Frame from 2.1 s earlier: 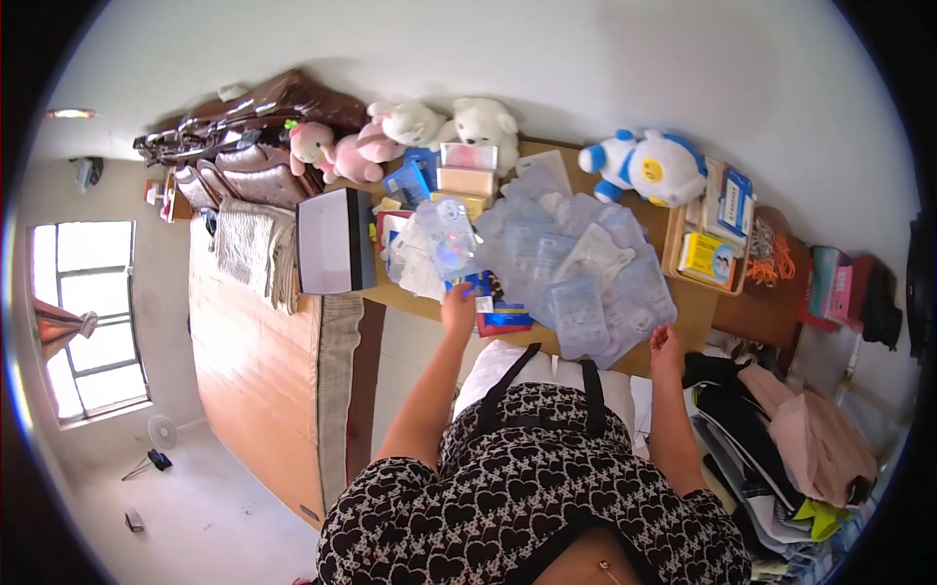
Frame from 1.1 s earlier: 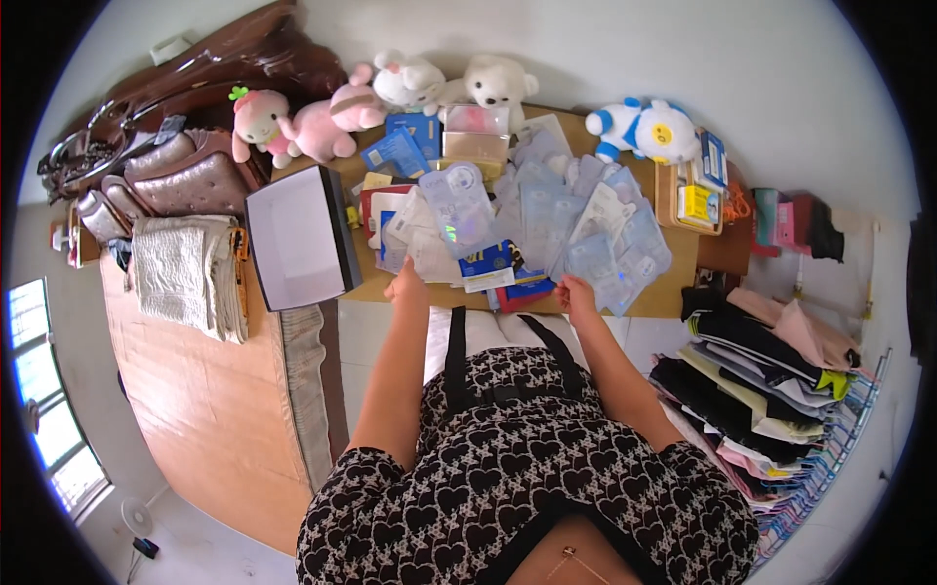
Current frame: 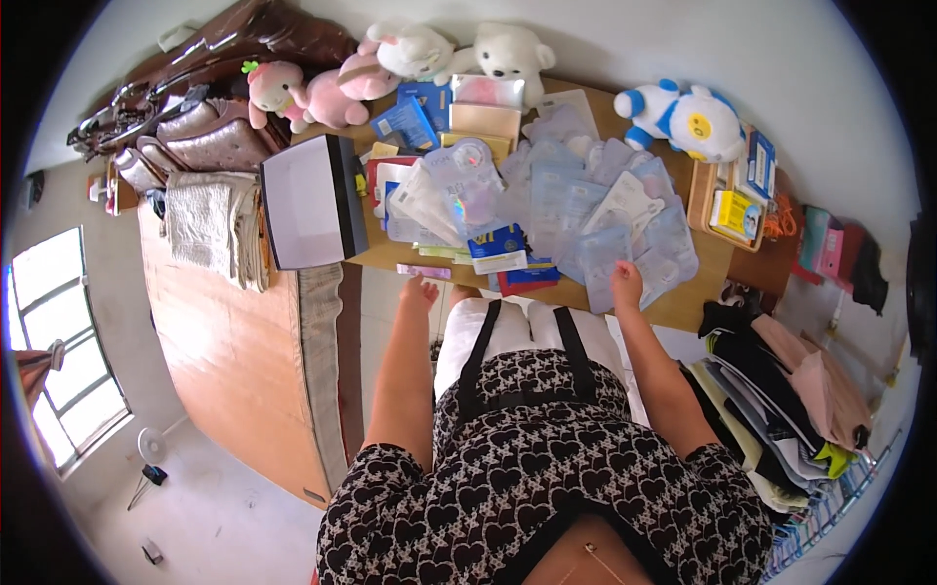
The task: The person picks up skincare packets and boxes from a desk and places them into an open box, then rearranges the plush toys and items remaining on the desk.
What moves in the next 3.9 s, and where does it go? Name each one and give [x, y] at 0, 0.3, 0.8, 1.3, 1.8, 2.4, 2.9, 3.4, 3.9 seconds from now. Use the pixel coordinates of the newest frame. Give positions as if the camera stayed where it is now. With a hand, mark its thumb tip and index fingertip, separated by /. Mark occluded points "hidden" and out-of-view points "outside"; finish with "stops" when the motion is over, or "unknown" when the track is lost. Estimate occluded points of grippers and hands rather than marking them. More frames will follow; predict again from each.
stack of holographic and white mask packets: [468, 187] [468, 187] [468, 187] [468, 187] [468, 187] [460, 181] [449, 161] [400, 177] [392, 188]
slim pink sachet: [425, 271] [439, 277] [426, 264] [412, 249] hidden hidden [412, 260] stops
left hand: [419, 270]/[421, 276] [440, 269]/[442, 276] [425, 244]/[430, 250] [401, 241]/[408, 245] [426, 244]/[434, 247] [452, 213]/[448, 201] [425, 185]/[421, 174] [375, 181]/[378, 170] [377, 197]/[383, 184]
right hand: [614, 269]/[614, 263] [550, 264]/[552, 258] [445, 250]/[447, 245] [431, 291]/[430, 286] [452, 274]/[454, 271] [481, 219]/[504, 195] [458, 181]/[510, 149] [454, 181]/[458, 178] [445, 197]/[455, 177]

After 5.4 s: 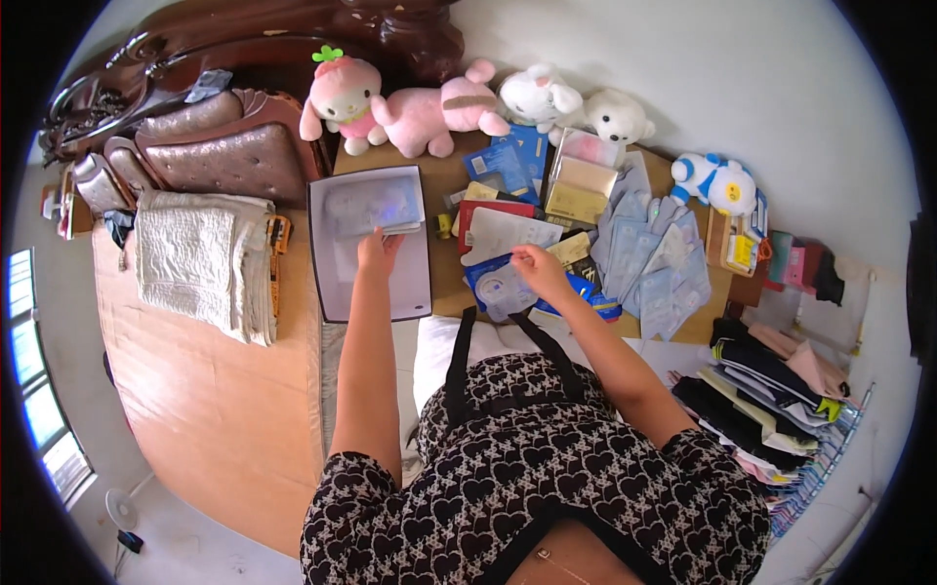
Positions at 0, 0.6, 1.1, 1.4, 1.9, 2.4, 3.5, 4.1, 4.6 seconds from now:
bunch of white and pale blue mask packets: [504, 263] [515, 262] [501, 256] [475, 249] [509, 227] [482, 273] [387, 200] [377, 202] [377, 202]
red packet: [486, 215] [486, 215] [486, 215] [486, 215] [486, 215] [486, 215] [486, 215] [486, 215] [514, 233]
left hand: [377, 225]/[381, 220] [514, 292]/[515, 254] [494, 271]/[483, 269] [480, 264]/[478, 261] [500, 254]/[487, 236] [457, 261]/[456, 249] [392, 207]/[403, 216] [496, 234]/[501, 197] [486, 221]/[493, 206]
right hand: [512, 264]/[512, 253] [541, 294]/[541, 302] [534, 260]/[536, 250] [525, 232]/[526, 216] [539, 221]/[527, 213] [493, 258]/[492, 245] [518, 276]/[518, 263] [562, 298]/[574, 268] [585, 276]/[592, 272]

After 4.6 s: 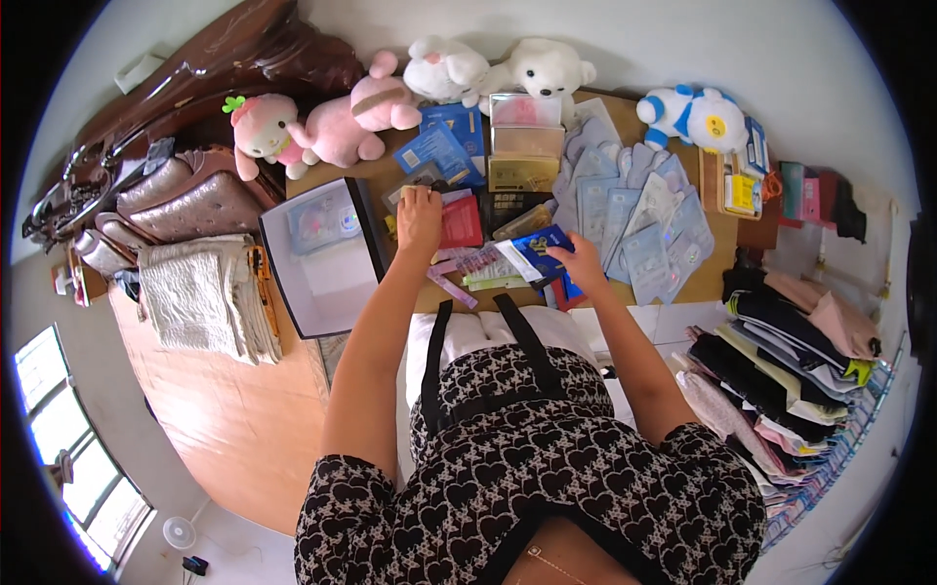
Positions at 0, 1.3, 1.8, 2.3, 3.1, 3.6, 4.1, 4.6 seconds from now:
blue and white 377 packet: [536, 256] [468, 242] [431, 243] [419, 230] [407, 265] [318, 226] [326, 219] [326, 219]
red packet: [455, 222] [431, 229] [394, 262] [375, 245] hidden hidden hidden hidden
cream yellow packet: [411, 193] [411, 193] [411, 193] [397, 190] [382, 223] hidden hidden hidden
left hand: [432, 213]/[434, 197] [451, 245]/[451, 231] [422, 248]/[428, 245] [414, 235]/[408, 226] [409, 259]/[398, 251] [321, 236]/[324, 232] [384, 251]/[383, 250] [515, 263]/[520, 262]
right hand: [550, 248]/[559, 242] [467, 225]/[480, 216] [467, 207]/[465, 193] [463, 210]/[458, 212] [429, 213]/[422, 210] [436, 244]/[424, 242] [515, 295]/[512, 295] [601, 275]/[610, 270]

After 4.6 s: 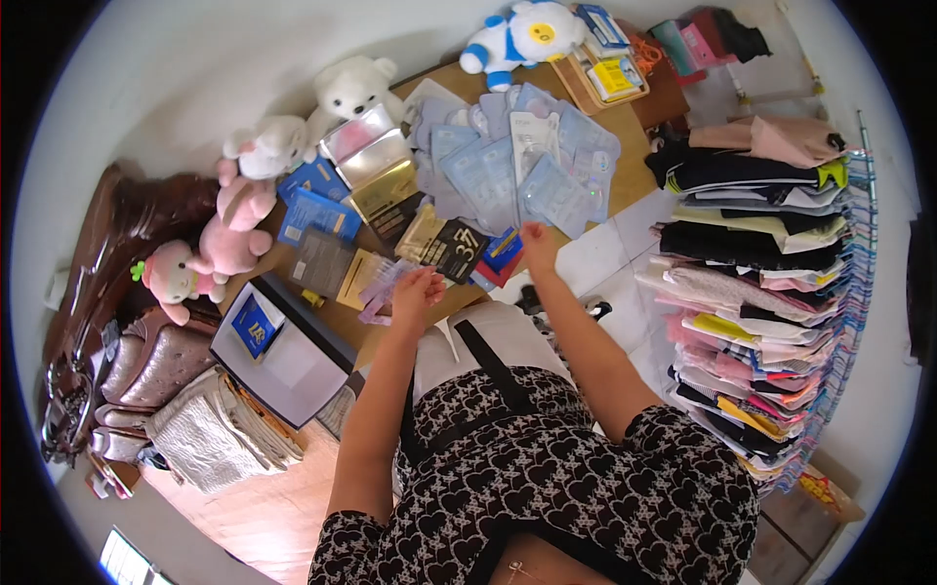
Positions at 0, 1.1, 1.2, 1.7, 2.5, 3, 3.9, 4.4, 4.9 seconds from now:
stack of pale blue and white mask packets: [552, 189] [513, 170] [507, 154] [507, 186] [492, 170] [408, 216] [305, 370] [294, 376] [294, 376]
left hand: [417, 275]/[423, 271] [497, 187]/[487, 188] [497, 179]/[485, 177] [488, 198]/[484, 188] [492, 205]/[473, 199] [418, 246]/[399, 232] [314, 374]/[317, 359] [344, 327]/[344, 318] [476, 231]/[476, 224]
right hand: [508, 234]/[515, 225] [523, 169]/[531, 161] [519, 167]/[522, 159] [507, 202]/[508, 184] [514, 179]/[509, 174] [418, 231]/[413, 205] [336, 376]/[326, 360] [408, 291]/[406, 286] [574, 205]/[586, 201]

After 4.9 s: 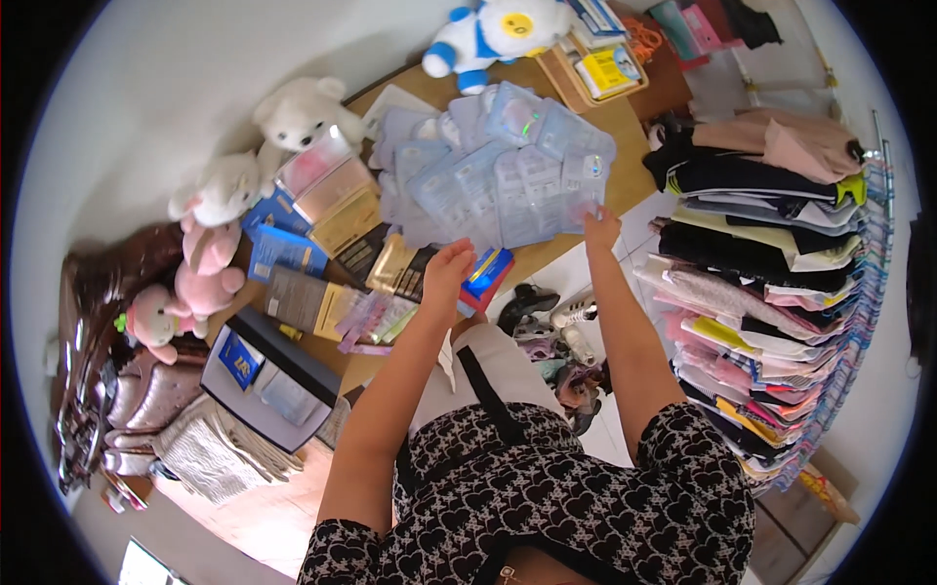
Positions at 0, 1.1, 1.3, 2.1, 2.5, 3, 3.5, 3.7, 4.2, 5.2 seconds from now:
stack of lavender blue mask packets: [552, 195] [552, 196] [511, 194] [300, 339] [270, 413] [291, 388] [289, 402] stops
stack of pale blue mask packets: hidden [602, 156] [602, 156] [602, 156] [602, 156] [602, 156] [602, 156] [602, 156] [591, 157] [539, 203]
left hand: [472, 251]/[474, 241] [501, 220]/[507, 206] [465, 222]/[478, 198] [326, 359]/[306, 343] [274, 425]/[267, 422] [282, 380]/[259, 365] [271, 367]/[261, 357] [325, 320]/[326, 308] [489, 214]/[469, 203] [476, 188]/[478, 187]
right hand: [586, 212]/[600, 207] [535, 204]/[541, 178] [512, 204]/[515, 189] [356, 346]/[335, 307] [290, 400]/[261, 388] [295, 382]/[285, 378] [427, 262]/[419, 252] [550, 196]/[549, 174] [590, 172]/[599, 128] [540, 207]/[542, 191]

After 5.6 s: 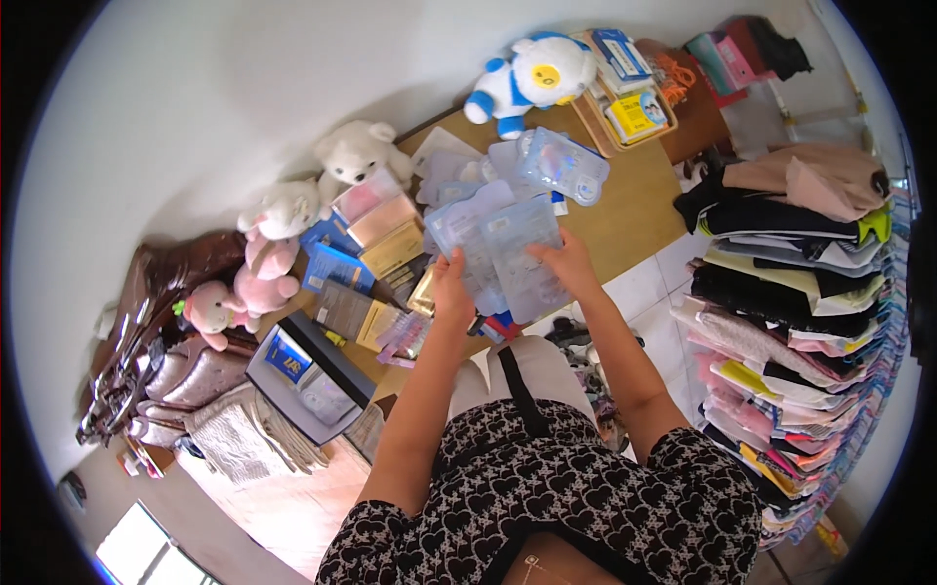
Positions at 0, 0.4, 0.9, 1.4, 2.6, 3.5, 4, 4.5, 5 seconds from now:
stack of pale blue mask packets: [515, 256] [418, 299] [317, 384] [295, 346] [281, 368] stops
bunch of grey-blue mask packets: hidden hidden [453, 274] [453, 274] [491, 240] [478, 248] [412, 296] [305, 398] [315, 413]
bunch of holographic blue mask packets: [561, 165] [561, 165] [561, 165] [561, 165] [555, 160] [550, 199] [485, 250] [373, 330] [335, 384]
left hand: [457, 249]/[462, 243] [397, 298]/[402, 283] [325, 382]/[322, 372] [298, 355]/[304, 351] [472, 266]/[460, 258] [465, 257]/[457, 252] [412, 275]/[413, 266] [319, 373]/[324, 363] [325, 409]/[329, 404]
right hand: [527, 251]/[532, 238] [428, 283]/[449, 268] [343, 379]/[344, 349] [353, 391]/[355, 375] [554, 182]/[557, 157] [563, 202]/[570, 198] [497, 236]/[495, 220] [372, 320]/[375, 305] [328, 374]/[331, 357]

